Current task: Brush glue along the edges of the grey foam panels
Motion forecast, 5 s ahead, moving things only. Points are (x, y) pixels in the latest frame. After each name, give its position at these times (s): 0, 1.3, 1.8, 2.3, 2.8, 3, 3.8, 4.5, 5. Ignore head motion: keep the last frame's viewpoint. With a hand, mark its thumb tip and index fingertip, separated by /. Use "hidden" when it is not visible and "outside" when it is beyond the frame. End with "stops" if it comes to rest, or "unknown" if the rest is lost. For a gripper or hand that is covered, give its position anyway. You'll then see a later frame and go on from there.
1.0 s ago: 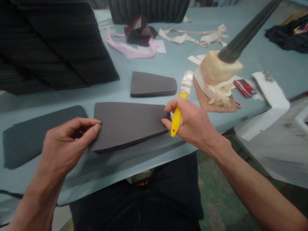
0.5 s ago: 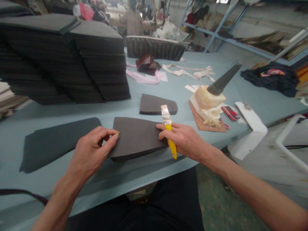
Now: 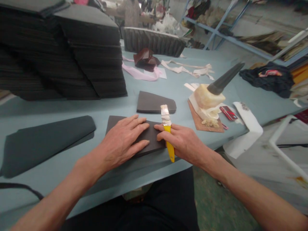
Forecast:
yellow-handled glue brush: (168, 133) (149, 132) (148, 128) (147, 126) (145, 128) (147, 127) (145, 126) (143, 129) (144, 130)
left hand: (147, 141)/(148, 127) (145, 143)/(147, 123) (136, 136)/(142, 128) (139, 132)/(142, 121) (140, 140)/(144, 122) (139, 141)/(144, 122) (134, 135)/(139, 120) (129, 132)/(128, 119) (130, 134)/(129, 120)
right hand: (166, 136)/(159, 140) (140, 134)/(136, 127) unknown

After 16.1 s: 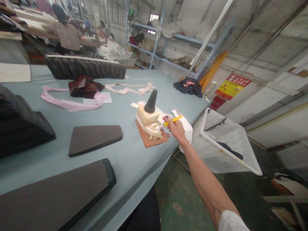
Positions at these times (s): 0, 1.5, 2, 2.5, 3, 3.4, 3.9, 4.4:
yellow-handled glue brush: (171, 121) (107, 153) hidden (14, 183) (78, 169) (66, 180) outside hidden
right hand: (169, 116)/(167, 124) (92, 145)/(111, 145) unknown

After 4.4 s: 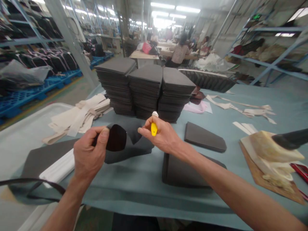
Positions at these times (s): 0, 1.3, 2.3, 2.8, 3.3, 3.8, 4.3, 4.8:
yellow-handled glue brush: (154, 124) (207, 111) (268, 166) (248, 162) (245, 163) (246, 162) (245, 162) (262, 165)
dark tapered fabric panel: (125, 128) (168, 139) (209, 170) (199, 166) (196, 164) (193, 163) (192, 163) (195, 164)
left hand: (107, 130)/(108, 132) (142, 135)/(141, 137) (190, 161)/(176, 159) (182, 157)/(171, 159) (180, 156)/(168, 157) (180, 156)/(168, 156) (179, 156)/(168, 156) (181, 156)/(169, 152)
right hand: (137, 130)/(147, 129) (185, 122)/(192, 116) (239, 163)/(245, 161) (225, 160)/(232, 160) (225, 161)/(232, 162) (226, 161)/(231, 161) (225, 161)/(231, 162) (237, 160)/(245, 164)

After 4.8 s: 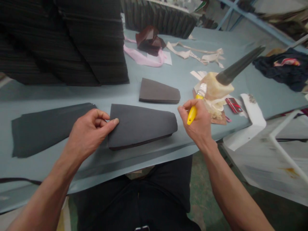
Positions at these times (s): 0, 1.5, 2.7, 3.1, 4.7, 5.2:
yellow-handled glue brush: (196, 105) (185, 111) (183, 113) (183, 112) (199, 123) (192, 125)
left hand: (119, 121)/(109, 122) (109, 122)/(108, 125) (114, 120)/(111, 126) (115, 119)/(110, 127) (119, 148)/(98, 111) (125, 153)/(110, 114)
right hand: (179, 108)/(184, 110) (169, 115)/(174, 116) (169, 115)/(173, 117) (168, 116)/(173, 117) (192, 121)/(193, 120) (187, 123)/(186, 119)

